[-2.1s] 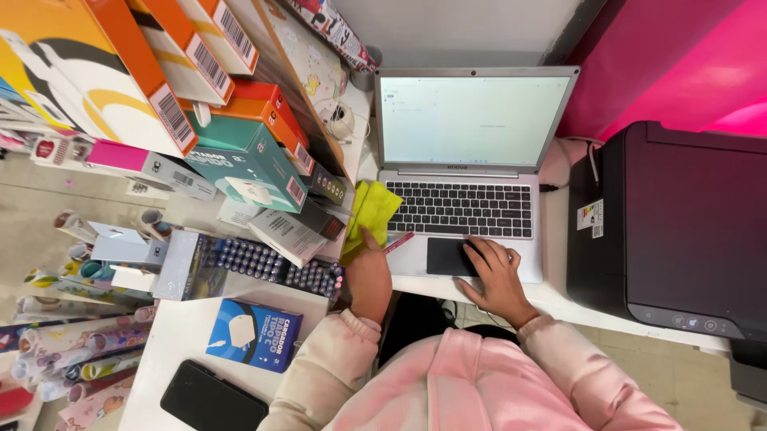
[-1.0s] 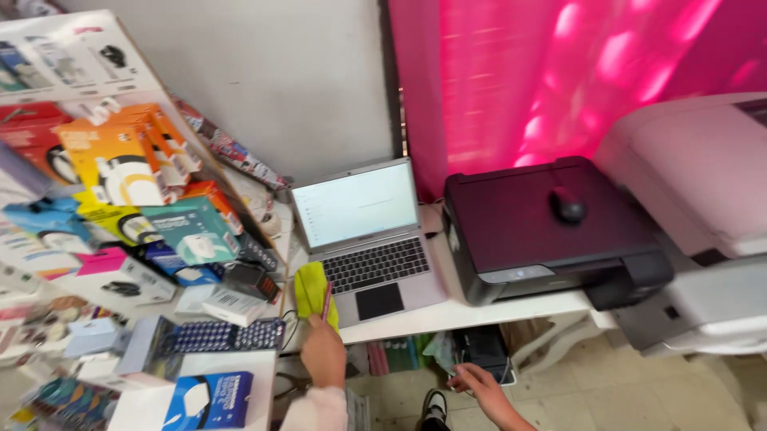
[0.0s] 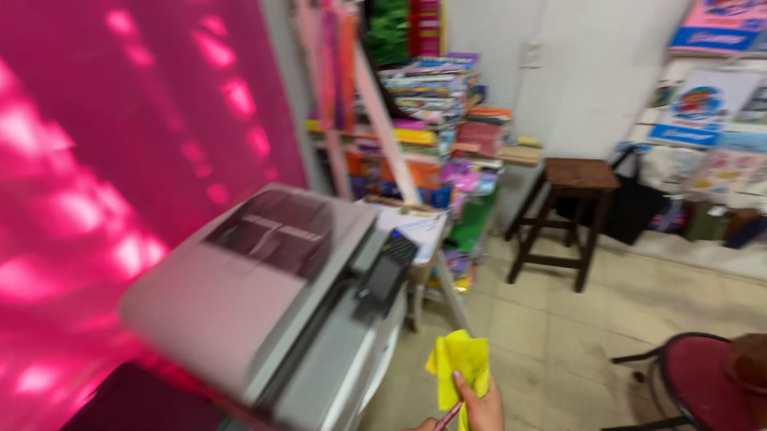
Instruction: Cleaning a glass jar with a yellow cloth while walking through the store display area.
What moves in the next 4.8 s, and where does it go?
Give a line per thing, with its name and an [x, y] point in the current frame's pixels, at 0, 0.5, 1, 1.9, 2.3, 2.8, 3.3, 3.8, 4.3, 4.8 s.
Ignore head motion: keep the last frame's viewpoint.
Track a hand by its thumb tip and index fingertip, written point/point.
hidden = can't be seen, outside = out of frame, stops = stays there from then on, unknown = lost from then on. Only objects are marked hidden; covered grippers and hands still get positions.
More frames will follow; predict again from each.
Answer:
yellow cloth: [460, 369] [453, 267] [492, 185] [749, 169] outside outside outside outside hidden hidden
pink-handled utensil: [448, 417] [462, 292] [481, 232] [724, 190] outside outside outside outside hidden hidden
left hand: [445, 417]/[444, 415] [461, 300]/[466, 311] [484, 239]/[481, 244] [722, 189]/[715, 193] outside outside outside outside unknown
right hand: [456, 372]/[462, 360] [469, 265]/[462, 260] [502, 199]/[490, 196] [750, 170]/[754, 166] outside outside outside outside unknown

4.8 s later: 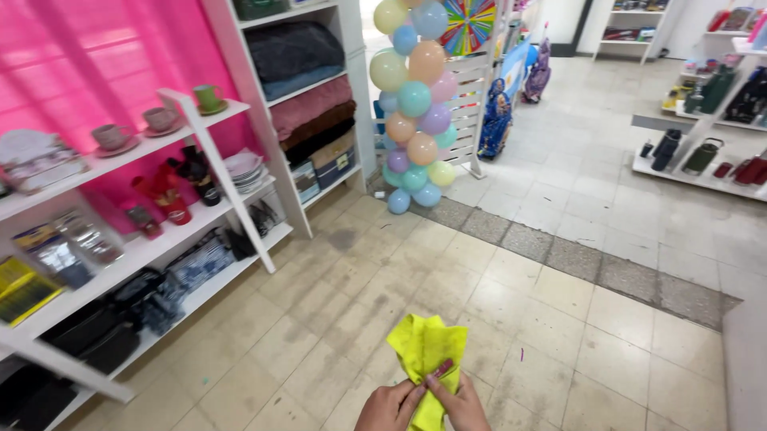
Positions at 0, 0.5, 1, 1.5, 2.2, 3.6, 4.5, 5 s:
yellow cloth: [428, 357] [471, 248] [519, 175] [541, 139] [567, 88] [578, 41] [611, 22] [646, 26]
pink-handled utensil: [437, 374] [458, 245] hidden hidden hidden hidden hidden hidden
left hand: [423, 387]/[411, 405] [462, 244]/[453, 249] [521, 195]/[520, 196] [533, 138]/[533, 140] [563, 72]/[560, 72] [569, 53]/[567, 56] outside/[587, 2] [643, 20]/[640, 20]
right hand: [428, 376]/[424, 371] [472, 241]/[471, 237] [533, 171]/[522, 174] [538, 144]/[546, 137] [570, 90]/[569, 84] [579, 43]/[579, 41] [611, 23]/[613, 22] [642, 28]/[648, 26]

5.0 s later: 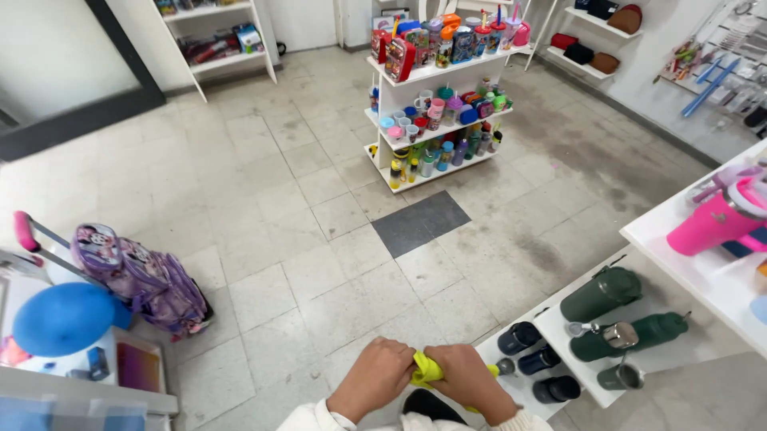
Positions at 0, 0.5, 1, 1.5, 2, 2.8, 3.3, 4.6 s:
yellow cloth: [429, 369] [382, 224] [476, 181] [487, 123] [514, 79] [661, 51] [645, 22] outside
pink-handled utensil: hidden hidden hidden hidden hidden [642, 51] [634, 7] outside
left hand: [410, 366]/[403, 372] [368, 226]/[364, 227] [463, 170]/[457, 170] [473, 123]/[472, 121] [501, 76]/[503, 75] [645, 50]/[641, 53] [634, 4]/[630, 11] outside
right hand: [420, 377]/[436, 370] [386, 230]/[384, 220] [473, 186]/[474, 174] [484, 129]/[481, 116] [504, 86]/[511, 67] [657, 53]/[661, 44] [643, 15]/[648, 15] outside

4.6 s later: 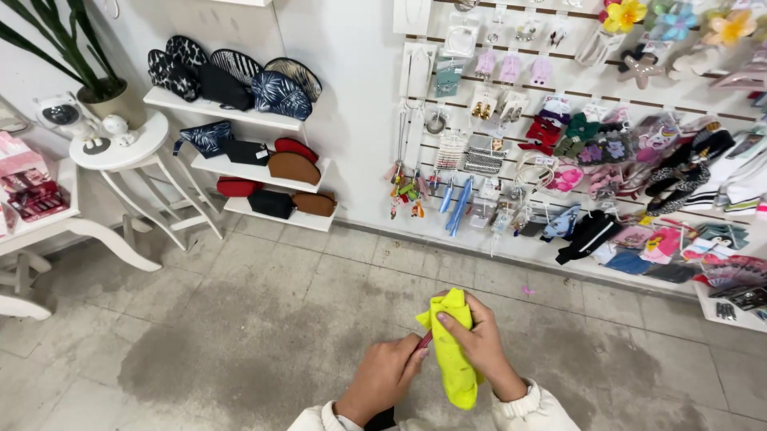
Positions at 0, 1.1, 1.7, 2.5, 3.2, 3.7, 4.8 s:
yellow cloth: [452, 348] [272, 186] [199, 158] [96, 228] outside outside outside
pink-handled utensil: [424, 341] [247, 175] [169, 170] [61, 240] outside outside outside
left hand: [426, 352]/[416, 355] [256, 194]/[255, 200] [171, 168]/[171, 175] [66, 234]/[65, 240] outside outside outside
right hand: [440, 313]/[441, 300] [245, 189]/[248, 185] [174, 162]/[172, 163] [54, 244]/[59, 245] outside outside outside

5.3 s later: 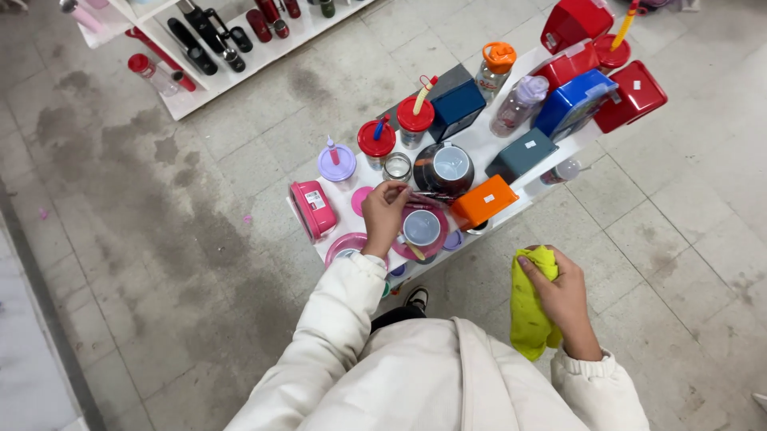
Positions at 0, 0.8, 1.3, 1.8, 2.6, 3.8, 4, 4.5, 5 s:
yellow cloth: [531, 304] [569, 227] [572, 216] [574, 249] [550, 289] outside outside outside outside
clear glass jar: [397, 168] [397, 168] [397, 168] [405, 173] [529, 262] [711, 392] outside outside outside
left hand: [409, 193]/[406, 186] [401, 194]/[395, 193] [406, 184]/[405, 173] [408, 182]/[412, 178] [521, 278]/[522, 268] outside/[722, 372] outside/[750, 393] outside outside
right hand: [521, 260]/[526, 253] [546, 190]/[545, 183] [583, 147]/[558, 147] [601, 177]/[579, 172] [601, 263]/[584, 253] [727, 391]/[711, 371] outside outside outside

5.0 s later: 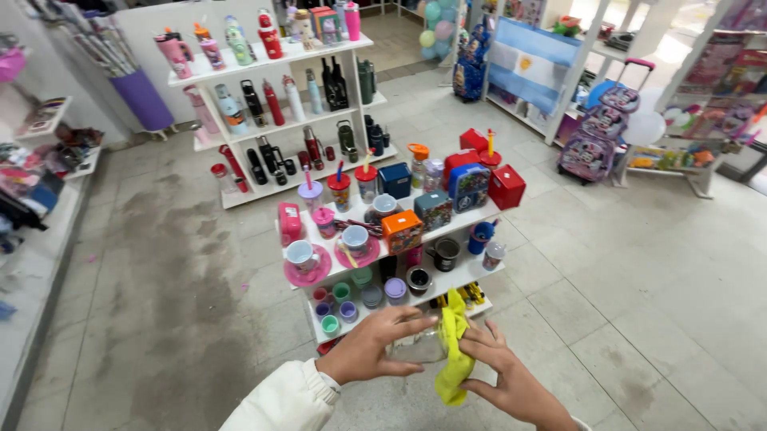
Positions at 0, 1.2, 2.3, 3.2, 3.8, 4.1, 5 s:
yellow cloth: [453, 347] outside outside outside outside outside outside
clear glass jar: [418, 341] outside outside outside outside outside outside
left hand: [422, 369]/[438, 319] outside outside outside outside outside outside
right hand: [459, 385]/[453, 342] outside outside outside outside outside outside

